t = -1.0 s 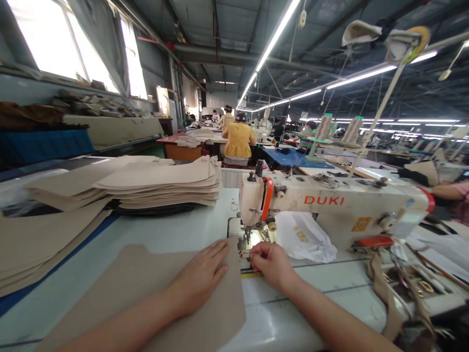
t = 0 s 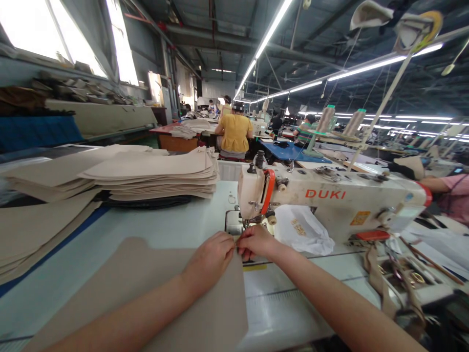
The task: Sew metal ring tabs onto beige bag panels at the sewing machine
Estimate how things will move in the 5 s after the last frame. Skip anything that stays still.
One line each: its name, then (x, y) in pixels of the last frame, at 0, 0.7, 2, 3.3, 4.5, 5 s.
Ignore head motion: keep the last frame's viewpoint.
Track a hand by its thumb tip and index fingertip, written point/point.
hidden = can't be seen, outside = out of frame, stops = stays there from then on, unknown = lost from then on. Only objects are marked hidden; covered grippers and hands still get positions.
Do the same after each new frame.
beige bag panel: (154, 296) (154, 296) (162, 284) (161, 286) (156, 292) (177, 269)
left hand: (232, 247)/(234, 257) (235, 245)/(237, 255) (233, 246)/(233, 256) (241, 247)/(238, 258) (237, 251)/(242, 256) (243, 240)/(251, 241)
right hand: (240, 246)/(238, 250) (245, 250)/(239, 254) (241, 276)/(238, 277) (241, 274)/(238, 276) (241, 266)/(241, 265) (248, 252)/(246, 252)

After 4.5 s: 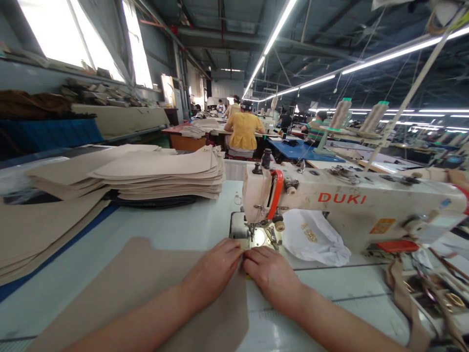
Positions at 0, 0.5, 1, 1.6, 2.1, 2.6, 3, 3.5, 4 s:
beige bag panel: (158, 296) (180, 271) (185, 262) (185, 258) (184, 269) (184, 271) (182, 271) (185, 260) (185, 257)
left hand: (241, 257)/(247, 262) (249, 244)/(257, 246) (250, 239)/(254, 244) (250, 236)/(253, 241) (249, 241)/(255, 245) (247, 243)/(254, 245) (248, 241)/(254, 245) (249, 238)/(255, 241) (247, 237)/(255, 240)
right hand: (245, 272)/(246, 272) (253, 257)/(252, 257) (254, 253)/(250, 249) (254, 253)/(251, 249) (253, 260)/(251, 255) (253, 260)/(250, 255) (252, 259)/(250, 255) (251, 253)/(250, 252) (251, 252)/(249, 251)

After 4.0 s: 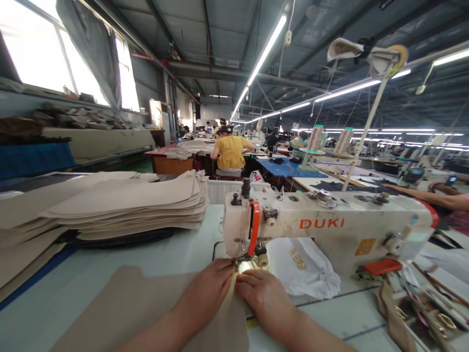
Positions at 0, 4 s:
beige bag panel: (129, 194) (39, 211)
left hand: (231, 275)/(241, 278) outside
right hand: (236, 295)/(234, 293) (232, 326)/(227, 331)

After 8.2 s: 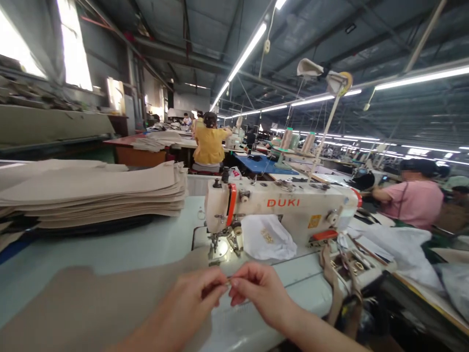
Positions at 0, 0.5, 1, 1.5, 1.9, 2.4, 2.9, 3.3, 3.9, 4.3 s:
small beige fabric tab: (228, 282) (216, 269) (210, 267) (210, 267) (209, 270) (209, 263) (207, 262) (204, 259) (205, 262) (203, 264)
small gold metal ring: hidden hidden hidden hidden (259, 239) (219, 262) (213, 261) (208, 258) (206, 261) (204, 263)
left hand: (225, 286)/(225, 298) (217, 271)/(215, 275) (211, 271)/(210, 273) (212, 271)/(210, 273) (208, 274)/(208, 276) (204, 267)/(205, 268) (201, 265)/(205, 269) (197, 263)/(200, 268) (204, 265)/(203, 269) (206, 261)/(201, 262)
right hand: (231, 281)/(230, 288) (239, 257)/(234, 261) (263, 236)/(264, 239) (265, 233)/(263, 236) (257, 239)/(256, 239) (221, 259)/(223, 262) (214, 261)/(215, 258) (211, 261)/(209, 261) (211, 262)/(206, 268) (201, 264)/(209, 266)

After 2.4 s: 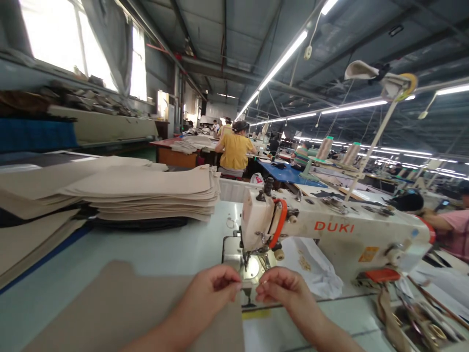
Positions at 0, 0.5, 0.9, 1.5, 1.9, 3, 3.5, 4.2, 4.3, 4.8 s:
small beige fabric tab: (245, 285) (244, 283) (241, 279) (240, 281) (240, 285) (235, 286) (237, 283) stops
small gold metal ring: (257, 286) (249, 282) (245, 278) (242, 280) (242, 284) (235, 286) stops
left hand: (241, 288)/(240, 289) (238, 285)/(241, 291) (234, 283)/(237, 290) (240, 286)/(239, 289) (244, 283)/(237, 280) (228, 293)/(227, 287) (232, 288)/(227, 285) (232, 289)/(232, 287) (234, 286)/(234, 284) (238, 286)/(239, 291)
right hand: (262, 284)/(260, 286) (251, 283)/(251, 279) (249, 283)/(245, 282) (247, 283)/(241, 288) (239, 286)/(245, 288) (243, 295)/(241, 299) (245, 287)/(244, 295) (240, 287)/(243, 288) stops

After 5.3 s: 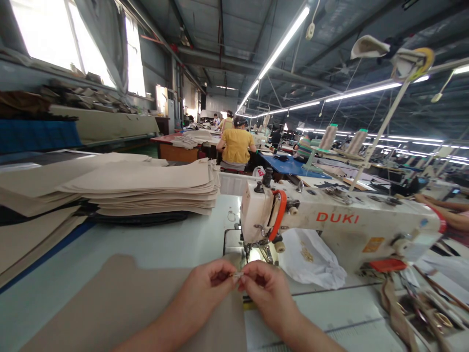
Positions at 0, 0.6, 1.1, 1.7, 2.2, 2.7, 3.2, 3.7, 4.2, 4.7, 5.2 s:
beige bag panel: (141, 311) (141, 311) (141, 311) (141, 311) (131, 334) (135, 337) (136, 340) (136, 340) (136, 340) (139, 334) (141, 330)
small beige fabric tab: (237, 276) (236, 277) (238, 277) (239, 277) (248, 275) (238, 276) (240, 273) (241, 272) (243, 276) hidden hidden
left hand: (239, 279)/(239, 283) (235, 280)/(236, 286) (237, 281)/(238, 286) (234, 283)/(238, 275) (224, 298)/(231, 266) (223, 308)/(229, 268) (236, 279)/(239, 290) (234, 277)/(237, 290) stops
right hand: (240, 278)/(240, 285) (243, 279)/(238, 286) (243, 280)/(240, 290) (247, 281)/(244, 286) (254, 278)/(254, 280) (243, 280)/(243, 282) (245, 280)/(243, 285) (246, 276)/(243, 285) (247, 285)/(244, 289) (252, 316)/(250, 313) (243, 328)/(241, 324)

